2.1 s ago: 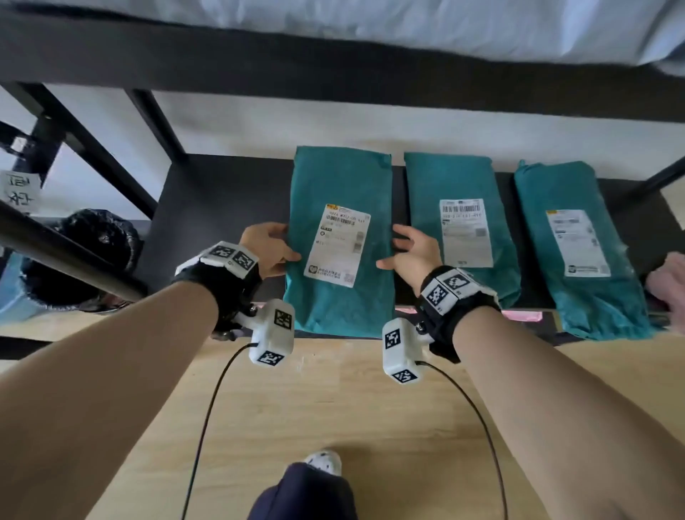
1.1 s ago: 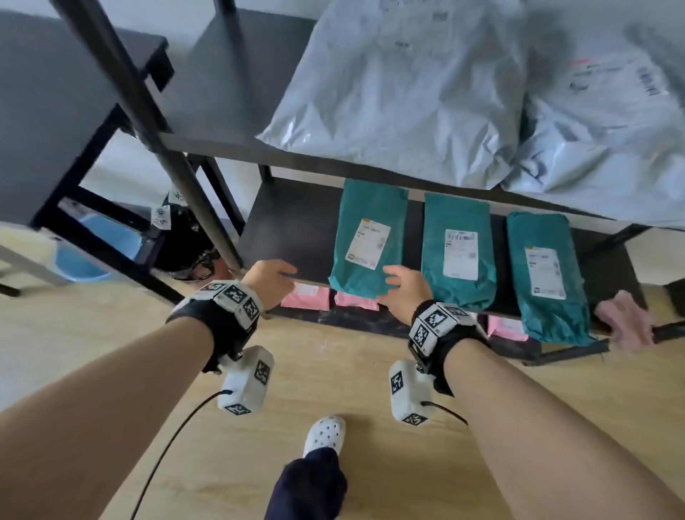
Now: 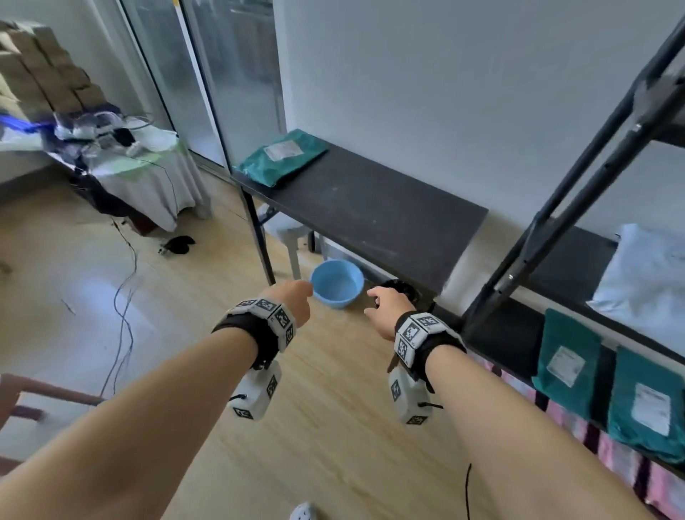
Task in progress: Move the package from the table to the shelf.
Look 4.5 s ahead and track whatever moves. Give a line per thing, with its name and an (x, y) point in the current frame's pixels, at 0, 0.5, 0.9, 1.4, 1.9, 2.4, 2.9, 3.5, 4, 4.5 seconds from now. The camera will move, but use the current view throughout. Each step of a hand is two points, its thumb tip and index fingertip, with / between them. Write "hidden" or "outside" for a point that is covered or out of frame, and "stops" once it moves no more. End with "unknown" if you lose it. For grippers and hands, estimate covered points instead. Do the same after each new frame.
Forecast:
teal mailer package: (281, 157) (281, 157) (281, 157) (281, 157) (283, 160) (290, 160) (323, 191) (396, 341) (523, 409) (561, 406)
left hand: (303, 296)/(309, 289) (246, 198)/(254, 197) (243, 163)/(246, 166) (249, 144)/(251, 147) (271, 147)/(272, 151) (279, 143)/(281, 147) (312, 170)/(315, 173) (383, 305)/(388, 305) (503, 371)/(501, 367) (536, 376)/(534, 371)
right hand: (366, 309)/(368, 291) (310, 200)/(312, 193) (295, 163)/(297, 161) (288, 158)/(299, 159) (291, 164)/(306, 168) (304, 163)/(311, 165) (337, 203)/(346, 200) (410, 375)/(428, 362) (552, 452)/(575, 439) (603, 437)/(611, 421)

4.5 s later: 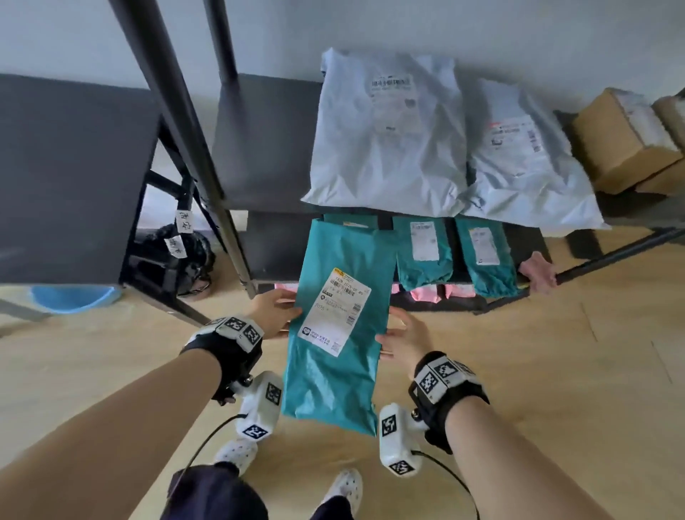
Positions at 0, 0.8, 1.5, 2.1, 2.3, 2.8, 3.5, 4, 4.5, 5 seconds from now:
teal mailer package: (337, 324) (301, 260) (288, 240) (281, 234) stops
flat salmon-pink mailer: (296, 289) (296, 289) (296, 289) (296, 289) (296, 289) (296, 289) (296, 279) (300, 279) (299, 306) (263, 378)
pink mailer package: hidden hidden hidden (342, 290) (342, 290) (342, 290) (337, 277) (338, 282) (337, 303) (318, 348)
left hand: (298, 313)/(299, 303) (276, 260)/(276, 251) (262, 248)/(271, 235) (301, 316)/(305, 316) (316, 344)/(315, 337) (298, 308)/(293, 298) (287, 288)/(275, 284) (289, 289)/(288, 287) (292, 315)/(293, 307) (249, 398)/(243, 382)
right hand: (376, 341)/(382, 311) (328, 273)/(330, 247) (310, 250)/(314, 229) (347, 320)/(347, 306) (361, 343)/(359, 330) (347, 308)/(350, 296) (343, 274)/(355, 270) (346, 281)/(349, 279) (346, 307)/(349, 304) (340, 347)/(337, 339)

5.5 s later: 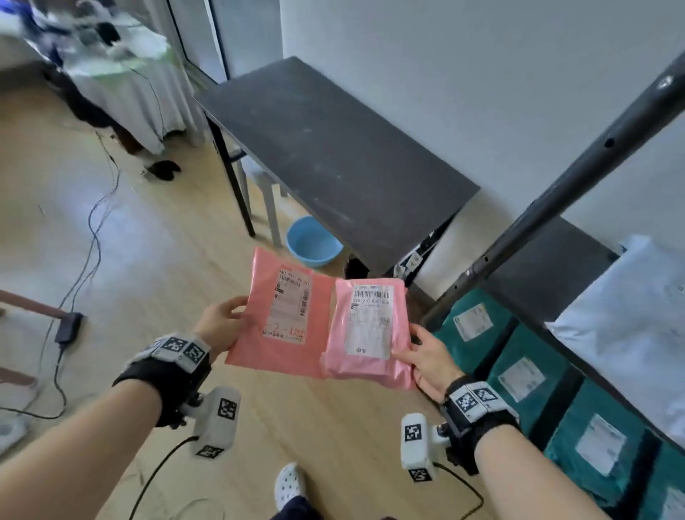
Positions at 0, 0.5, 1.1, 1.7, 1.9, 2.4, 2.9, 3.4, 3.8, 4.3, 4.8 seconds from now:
flat salmon-pink mailer: (284, 314) (218, 158) (230, 72) (258, 89) (259, 94) (259, 87) stops
pink mailer package: (367, 330) (311, 166) (295, 98) stops
left hand: (253, 320)/(259, 302) (191, 163)/(196, 148) (210, 67)/(217, 61) (238, 74)/(247, 74) (238, 74)/(246, 75) (261, 87)/(273, 91) (301, 190)/(316, 198) (395, 337)/(403, 342) (518, 441)/(521, 441) outside outside/(553, 518)
right hand: (391, 353)/(392, 328) (333, 188)/(341, 172) (309, 117)/(318, 111) (300, 120)/(309, 117) (299, 118)/(313, 119) (297, 133)/(316, 134) (314, 246)/(334, 249) (395, 412)/(415, 419) outside outside outside

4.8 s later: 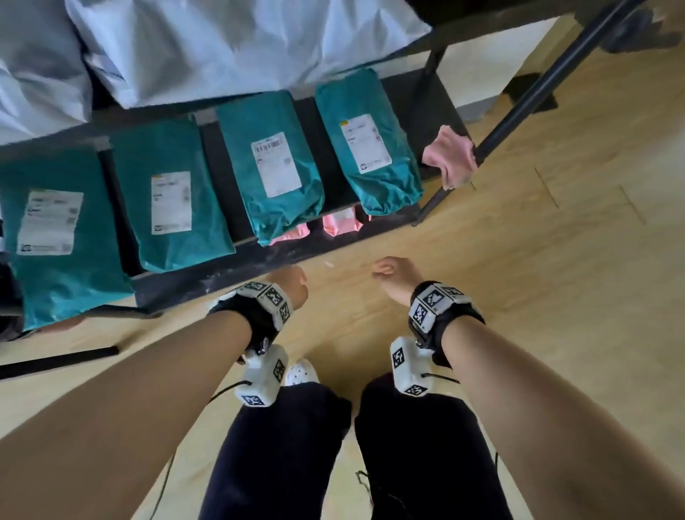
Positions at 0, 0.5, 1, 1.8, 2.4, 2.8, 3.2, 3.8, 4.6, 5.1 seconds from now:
pink mailer package: (290, 233) (290, 233) (284, 218) (284, 222) (285, 281) (254, 362) outside hidden hidden hidden
pink mailer package: (341, 222) (341, 222) (336, 209) (334, 214) (336, 259) (316, 303) (137, 445) outside outside outside
left hand: (299, 279)/(301, 275) (278, 246)/(280, 247) (275, 224)/(272, 235) (287, 230)/(280, 232) (286, 296)/(282, 296) (262, 380)/(253, 385) outside unknown
right hand: (371, 274)/(372, 267) (353, 233)/(353, 228) (346, 212)/(353, 205) (341, 220)/(344, 216) (347, 260)/(350, 257) (331, 297)/(330, 291) (179, 420)/(174, 401) outside outside outside

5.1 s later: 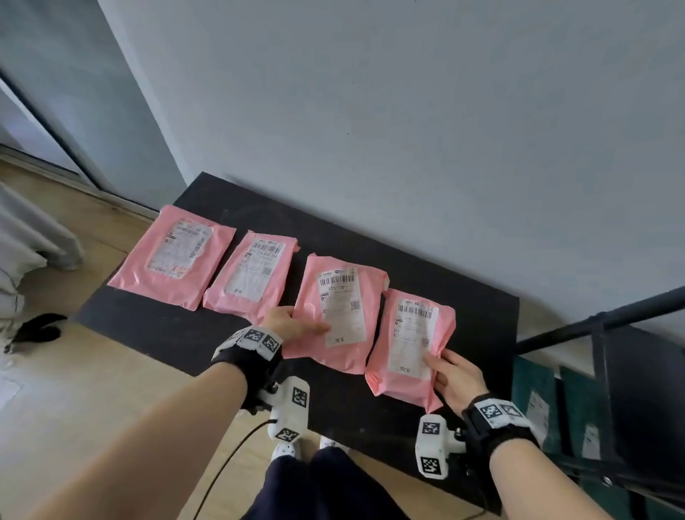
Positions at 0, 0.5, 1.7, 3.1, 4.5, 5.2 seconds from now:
pink mailer package: (410, 347) (406, 328) stops
pink mailer package: (663, 515) (663, 515) (663, 515) (663, 515) (663, 515) outside
left hand: (329, 325)/(307, 319) (332, 316)/(309, 314) (405, 408)/(406, 391) outside (653, 510)/(641, 497) outside
right hand: (423, 357)/(425, 348) (419, 337)/(419, 329) (480, 503)/(494, 485) outside outside outside

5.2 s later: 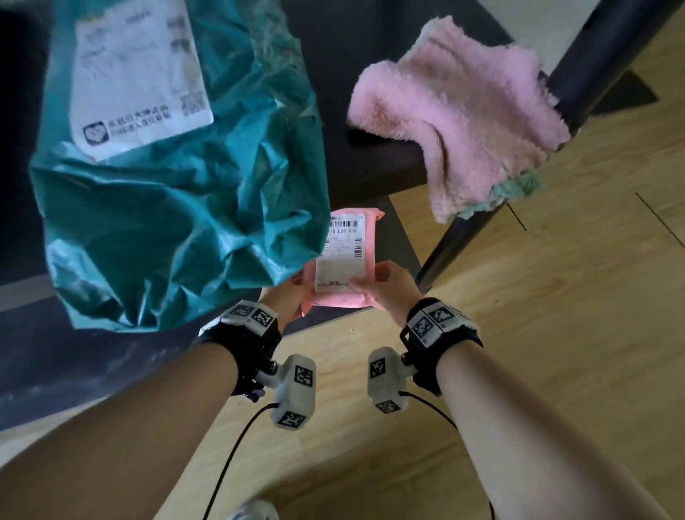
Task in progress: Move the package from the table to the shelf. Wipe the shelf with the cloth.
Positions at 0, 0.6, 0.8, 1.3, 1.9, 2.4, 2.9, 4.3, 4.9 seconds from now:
pink mailer package: (342, 257) (363, 459) hidden hidden hidden hidden hidden hidden hidden
left hand: (311, 302)/(324, 285) outside/(240, 500) unknown
right hand: (348, 285)/(362, 275) outside/(416, 510) unknown

